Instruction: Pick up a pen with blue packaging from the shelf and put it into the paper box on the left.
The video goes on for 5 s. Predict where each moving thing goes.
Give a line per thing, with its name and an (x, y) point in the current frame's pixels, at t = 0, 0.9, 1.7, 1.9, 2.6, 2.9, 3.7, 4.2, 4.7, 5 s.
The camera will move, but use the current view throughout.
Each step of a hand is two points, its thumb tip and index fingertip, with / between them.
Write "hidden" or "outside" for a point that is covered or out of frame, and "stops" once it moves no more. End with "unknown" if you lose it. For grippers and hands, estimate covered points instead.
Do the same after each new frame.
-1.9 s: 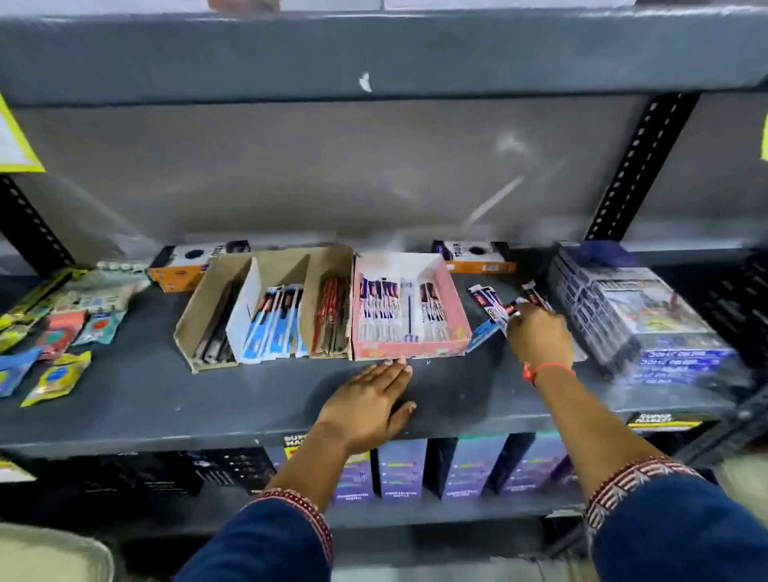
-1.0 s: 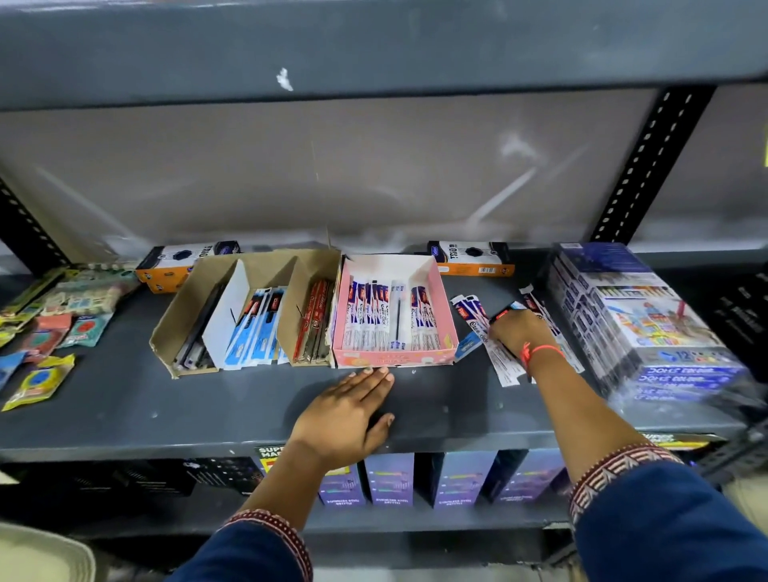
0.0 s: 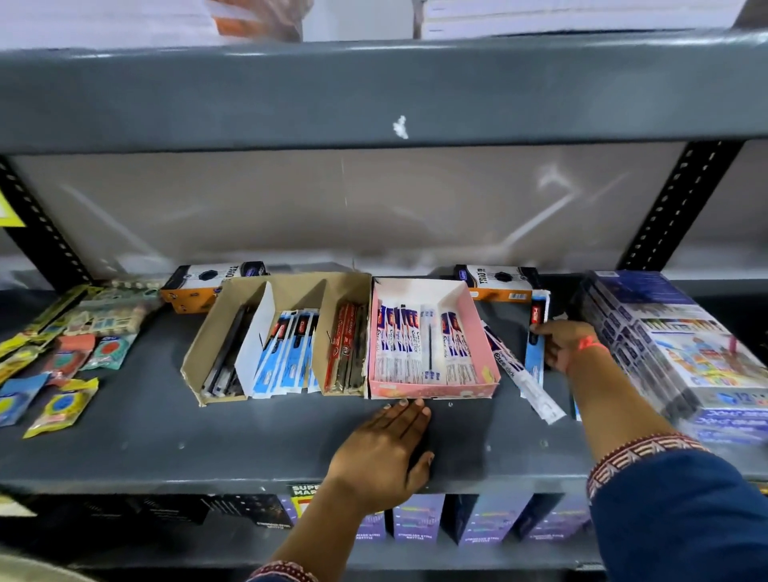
pen in blue packaging: (536, 338) (416, 376) (317, 385) (295, 352) (292, 357) hidden hidden hidden hidden hidden
pen in blue packaging: (577, 409) (577, 409) (577, 409) (577, 409) (577, 409) (577, 409) (572, 364) (554, 364) (548, 352) (428, 389)
left hand: (427, 457)/(422, 428) (374, 435)/(365, 456) (305, 457)/(311, 394) (309, 440)/(307, 403) (287, 444)/(295, 418) (283, 443)/(294, 427) (447, 466)/(436, 404) (446, 462)/(436, 401) (445, 464)/(434, 402) (411, 449)/(406, 402)
right hand: (533, 326)/(540, 319) (408, 357)/(422, 346) (310, 368)/(312, 357) (297, 338)/(300, 325) (293, 323)/(297, 318) (332, 299)/(327, 292) (581, 395)/(585, 383) (578, 394)/(583, 387) (567, 360)/(532, 373) (447, 395)/(448, 395)

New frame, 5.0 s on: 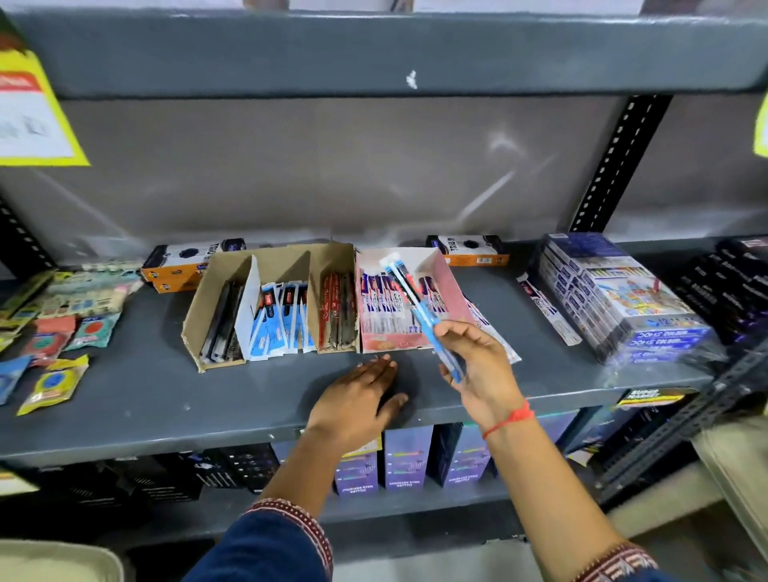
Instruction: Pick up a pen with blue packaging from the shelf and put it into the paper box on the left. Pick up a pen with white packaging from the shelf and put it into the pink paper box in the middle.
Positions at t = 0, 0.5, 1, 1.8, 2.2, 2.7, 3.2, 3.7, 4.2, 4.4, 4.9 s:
pen in blue packaging: (424, 318) (381, 335) (359, 332) (271, 328) (267, 331) hidden hidden hidden hidden hidden hidden
pen in white packaging: (493, 332) (493, 332) (493, 332) (493, 332) (493, 332) (493, 332) (493, 332) (490, 326) (495, 319) (497, 298) (437, 307)
left hand: (405, 388)/(396, 352) (354, 382)/(341, 351) (352, 381)/(342, 349) (254, 402)/(255, 393) (254, 403)/(255, 393) (288, 389)/(278, 358) (432, 392)/(413, 361) (453, 387)/(443, 347) (449, 384)/(443, 345) (446, 381)/(443, 345) (420, 381)/(416, 352)
right hand: (435, 334)/(437, 331) (383, 364)/(394, 346) (362, 353)/(369, 334) (282, 301)/(285, 296) (284, 300)/(285, 295) (371, 280)/(364, 267) (507, 318)/(504, 308) (491, 333)/(494, 323) (492, 336)/(496, 329) (499, 320)/(502, 314) (432, 340)/(437, 328)

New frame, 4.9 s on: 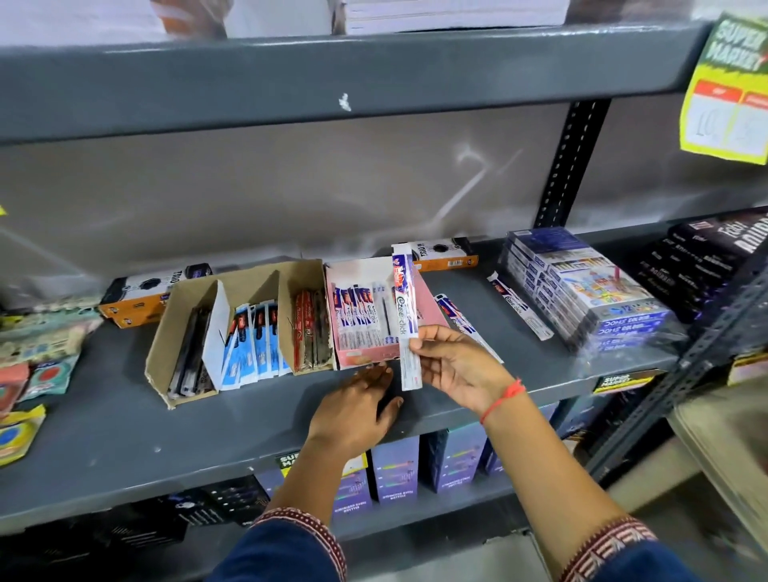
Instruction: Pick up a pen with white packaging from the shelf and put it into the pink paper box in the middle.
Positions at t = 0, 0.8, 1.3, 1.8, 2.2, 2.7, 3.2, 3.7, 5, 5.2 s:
pen in white packaging: (406, 318) (361, 291) (346, 313) hidden hidden hidden hidden hidden hidden hidden
pen in white packaging: (467, 329) (467, 329) (467, 329) (467, 329) (472, 328) (467, 305) (437, 319) (410, 310) (356, 313) hidden
left hand: (399, 392)/(393, 363) (399, 392)/(391, 361) (399, 394)/(389, 364) (405, 405)/(396, 358) (407, 410)/(396, 359) stops
right hand: (405, 350)/(409, 338) (367, 306)/(369, 289) (359, 323)/(357, 329) (470, 314)/(476, 307) (480, 344)/(481, 344) (441, 343)/(451, 331) (423, 358)/(422, 362) (407, 350)/(411, 358) (368, 324)/(372, 319) (401, 301)/(390, 296)

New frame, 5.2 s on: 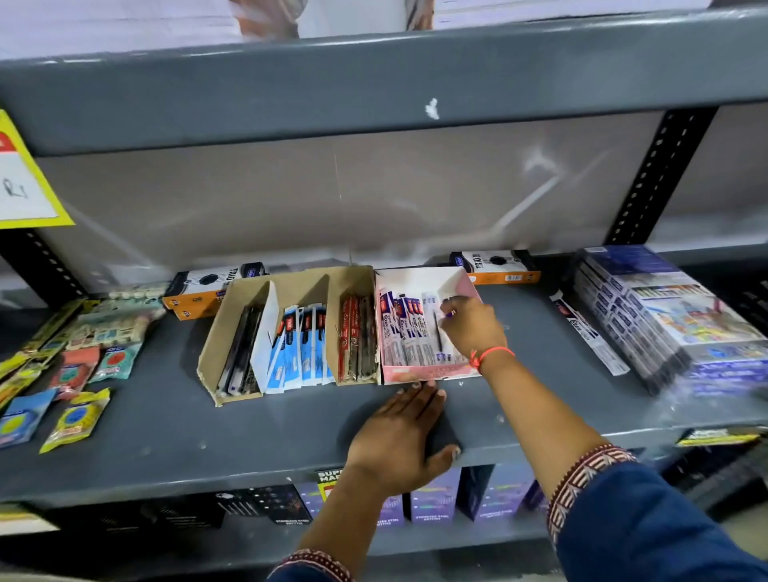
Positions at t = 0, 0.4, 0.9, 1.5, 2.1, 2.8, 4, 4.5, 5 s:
pen in white packaging: (589, 334) (589, 334) (563, 331) (499, 314) (470, 309) (412, 326) hidden hidden hidden
left hand: (457, 445)/(443, 381) (460, 438)/(451, 381) (479, 424)/(473, 374) (480, 425)/(470, 376) (480, 433)/(467, 378) (474, 439)/(459, 422) (473, 435)/(459, 407) (475, 438)/(462, 413) (473, 415)/(461, 408)
right hand: (454, 318)/(442, 310) (598, 358)/(600, 345) (585, 347)/(566, 345) (500, 351)/(509, 345) (473, 350)/(480, 343) (431, 334)/(417, 341) (443, 332)/(441, 316) (446, 331)/(429, 316) (453, 329)/(442, 318)

